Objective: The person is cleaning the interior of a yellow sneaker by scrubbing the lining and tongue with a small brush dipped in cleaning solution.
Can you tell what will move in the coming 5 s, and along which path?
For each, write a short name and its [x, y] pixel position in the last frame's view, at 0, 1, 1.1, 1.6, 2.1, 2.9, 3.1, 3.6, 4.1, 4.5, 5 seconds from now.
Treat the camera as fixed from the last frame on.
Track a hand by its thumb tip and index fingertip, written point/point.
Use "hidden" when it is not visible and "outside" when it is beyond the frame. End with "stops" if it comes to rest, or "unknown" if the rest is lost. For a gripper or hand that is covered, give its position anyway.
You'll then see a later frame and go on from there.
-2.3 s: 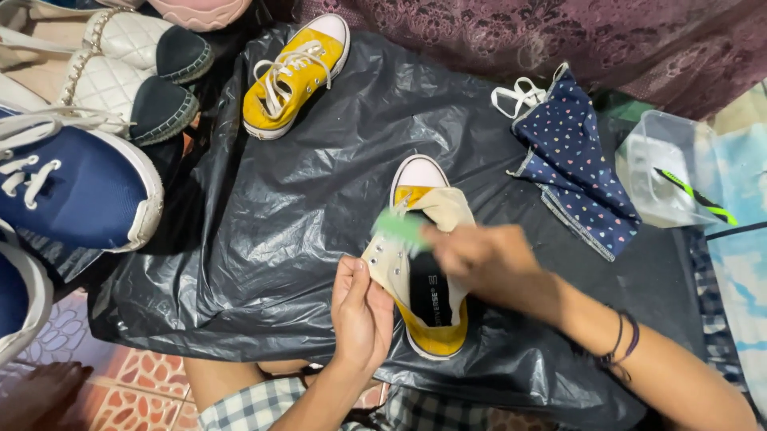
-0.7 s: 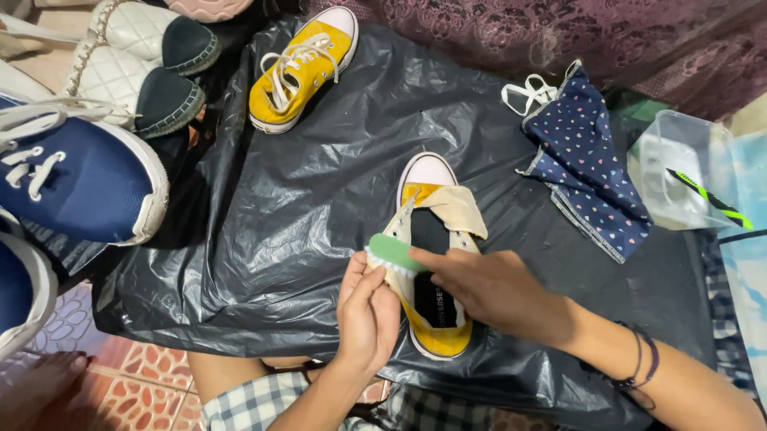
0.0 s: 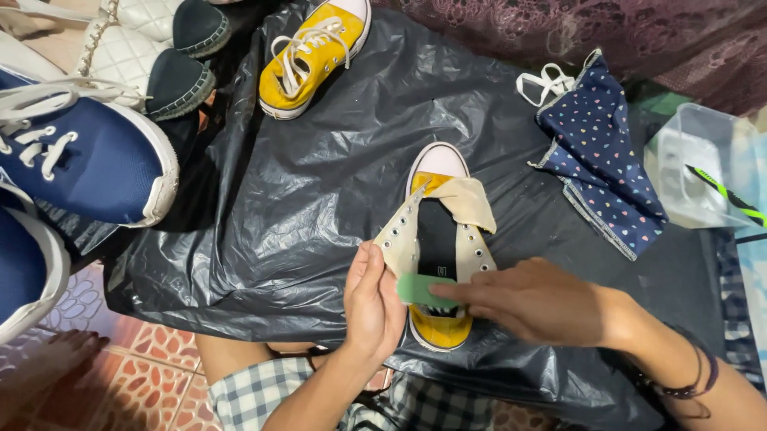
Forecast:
unlaced yellow sneaker: [437, 245] [439, 248] [439, 249] [438, 251] [438, 252] [455, 250] [451, 241] [442, 248] [438, 247] [443, 249] [445, 250]
small green scrub brush: [425, 291] [431, 286] [417, 257] [423, 230] [418, 229] [427, 252] [426, 235] [435, 205] [415, 214] [421, 218] [424, 219]
left hand: [372, 249]/[388, 249] [371, 248]/[382, 256] [371, 249]/[384, 253] [371, 252]/[381, 260] [368, 251]/[387, 251] [385, 258]/[396, 255] [388, 249]/[394, 245] [374, 252]/[386, 253] [374, 252]/[386, 253] [380, 253]/[390, 256] [382, 256]/[391, 260]
right hand: [483, 310]/[438, 287] [484, 290]/[439, 278] [470, 277]/[428, 255] [468, 252]/[431, 223] [468, 261]/[433, 228] [468, 275]/[445, 247] [462, 254]/[439, 232] [466, 228]/[452, 202] [459, 240]/[431, 209] [454, 243]/[438, 216] [461, 244]/[443, 219]

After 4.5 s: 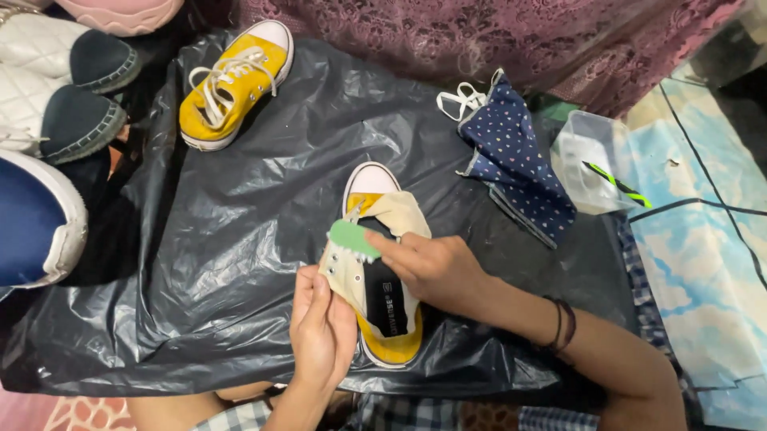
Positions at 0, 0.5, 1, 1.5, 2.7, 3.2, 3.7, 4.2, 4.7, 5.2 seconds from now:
small green scrub brush: [355, 238] [358, 239] [366, 240] [361, 259] [353, 249] [366, 219] [349, 252] [346, 255] [359, 230] [352, 240]
left hand: [319, 279]/[330, 280] [321, 281]/[331, 284] [329, 275]/[338, 276] [336, 282]/[343, 270] [316, 279]/[330, 280] [329, 276]/[334, 279] [326, 281]/[334, 280] [328, 274]/[329, 271] [324, 276]/[332, 275] [323, 276]/[332, 277]
right hand: [389, 258]/[371, 235] [396, 257]/[375, 237] [404, 266]/[381, 238] [409, 299]/[382, 257] [393, 264]/[368, 245] [404, 243]/[385, 221] [395, 270]/[369, 248] [384, 273]/[365, 250] [396, 246]/[379, 227] [387, 258]/[371, 240]

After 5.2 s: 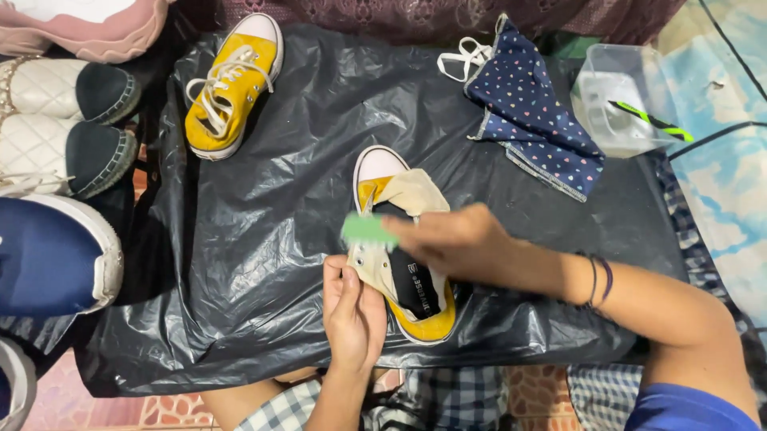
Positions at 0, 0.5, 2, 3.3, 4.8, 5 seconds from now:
small green scrub brush: [369, 231] [367, 244] [378, 227] [389, 197] stops
left hand: [347, 269]/[356, 268] [350, 270]/[357, 264] [383, 268]/[367, 230] [377, 261]/[363, 224] [374, 265]/[360, 227] [377, 265]/[355, 225]
right hand: [406, 244]/[387, 229] [405, 257]/[381, 236] [420, 239]/[398, 219] [426, 209]/[408, 191] stops

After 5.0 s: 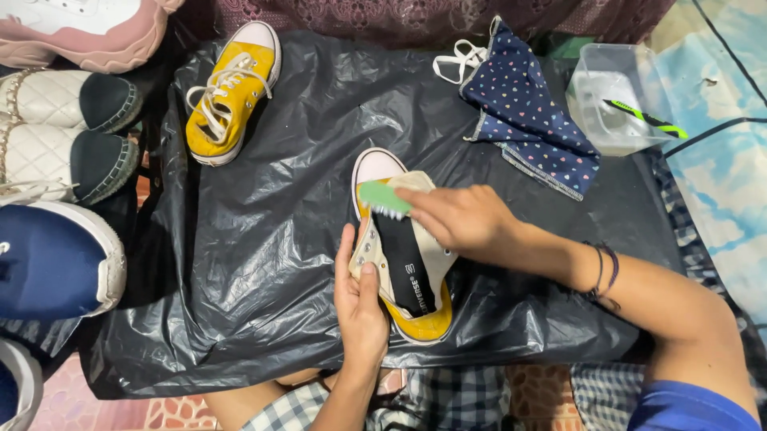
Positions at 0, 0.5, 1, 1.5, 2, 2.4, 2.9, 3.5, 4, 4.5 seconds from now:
unlaced yellow sneaker: [400, 245] [400, 246] [401, 243] [401, 245] [404, 246] [410, 230] [407, 214] [403, 213] stops
small green scrub brush: [385, 199] [379, 217] [374, 243] [388, 193] [480, 91] [654, 79] [643, 118] [639, 119] [652, 104] [656, 98]
left hand: [373, 267]/[351, 228] [372, 268]/[359, 231] [370, 268]/[373, 239] [371, 269]/[362, 233] [386, 267]/[371, 226] [384, 242]/[382, 199] [384, 186]/[395, 173] [376, 183]/[373, 160] [372, 182]/[370, 162] [368, 181]/[366, 163]
right hand: [417, 211]/[404, 190] [415, 224]/[400, 205] [414, 252]/[391, 236] [423, 207]/[405, 185] [511, 134]/[514, 97] [673, 116]/[687, 94] [645, 140]/[649, 128] [641, 123]/[649, 111] [662, 88]/[658, 89] [678, 74]/[671, 81]

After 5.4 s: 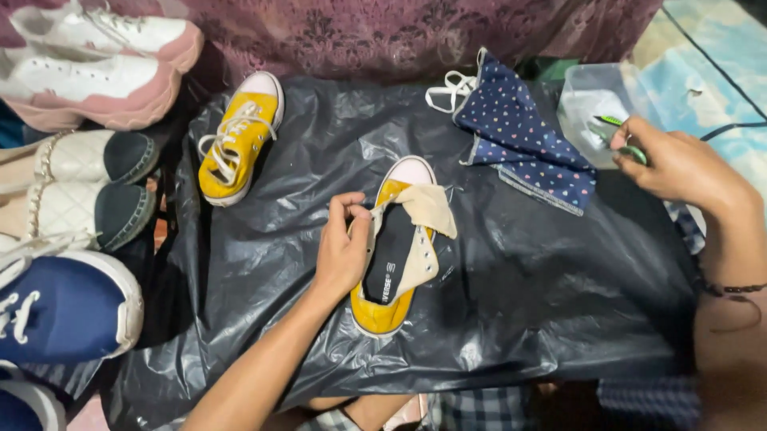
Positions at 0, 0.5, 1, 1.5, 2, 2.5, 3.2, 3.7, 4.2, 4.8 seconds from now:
unlaced yellow sneaker: [394, 245] [398, 244] [399, 245] [399, 246] [399, 249] [392, 255] [376, 267] [379, 261] [378, 250] [380, 241]
small green scrub brush: [611, 139] [609, 132] [612, 139] [619, 136] [634, 103] [421, 228] [374, 240] [376, 235] [377, 235] [386, 228]
left hand: [364, 217]/[362, 200] [366, 217]/[366, 201] [369, 218]/[368, 203] [370, 220]/[367, 207] [366, 224]/[364, 224] [356, 237]/[357, 255] [349, 286]/[314, 251] [399, 337]/[372, 322] [359, 273]/[354, 274] [364, 257]/[356, 247]
right hand: [630, 163]/[624, 147] [623, 157]/[623, 137] [632, 156]/[630, 152] [645, 139]/[634, 146] [685, 107]/[668, 94] [474, 239]/[449, 220] [379, 268]/[372, 253] [383, 267]/[380, 245] [381, 273]/[377, 249] [390, 263]/[382, 239]

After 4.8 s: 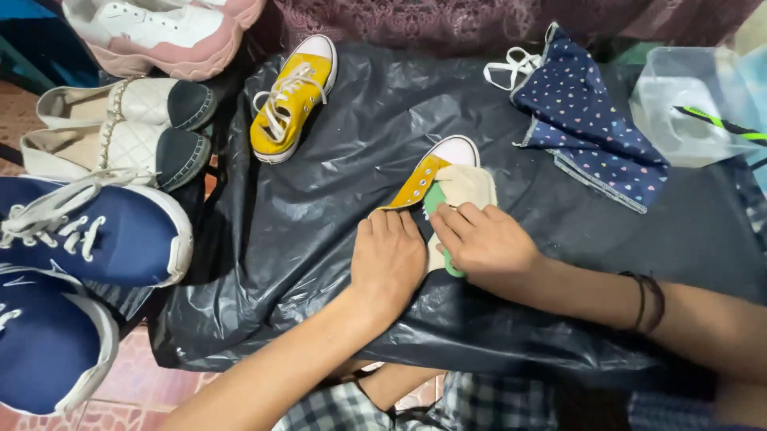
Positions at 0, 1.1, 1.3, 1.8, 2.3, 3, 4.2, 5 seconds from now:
left hand: [407, 229]/[400, 218] [421, 244]/[404, 207] [423, 244]/[407, 202] [425, 249]/[407, 192] [426, 244]/[410, 189] [421, 203]/[415, 214] [415, 204]/[405, 197] [430, 202]/[418, 200]
right hand: [435, 238]/[430, 211] [441, 241]/[437, 214] [441, 240]/[437, 212] [441, 241]/[437, 214] [443, 240]/[436, 213] [451, 243]/[435, 212] [445, 243]/[434, 211] [448, 236]/[446, 218]

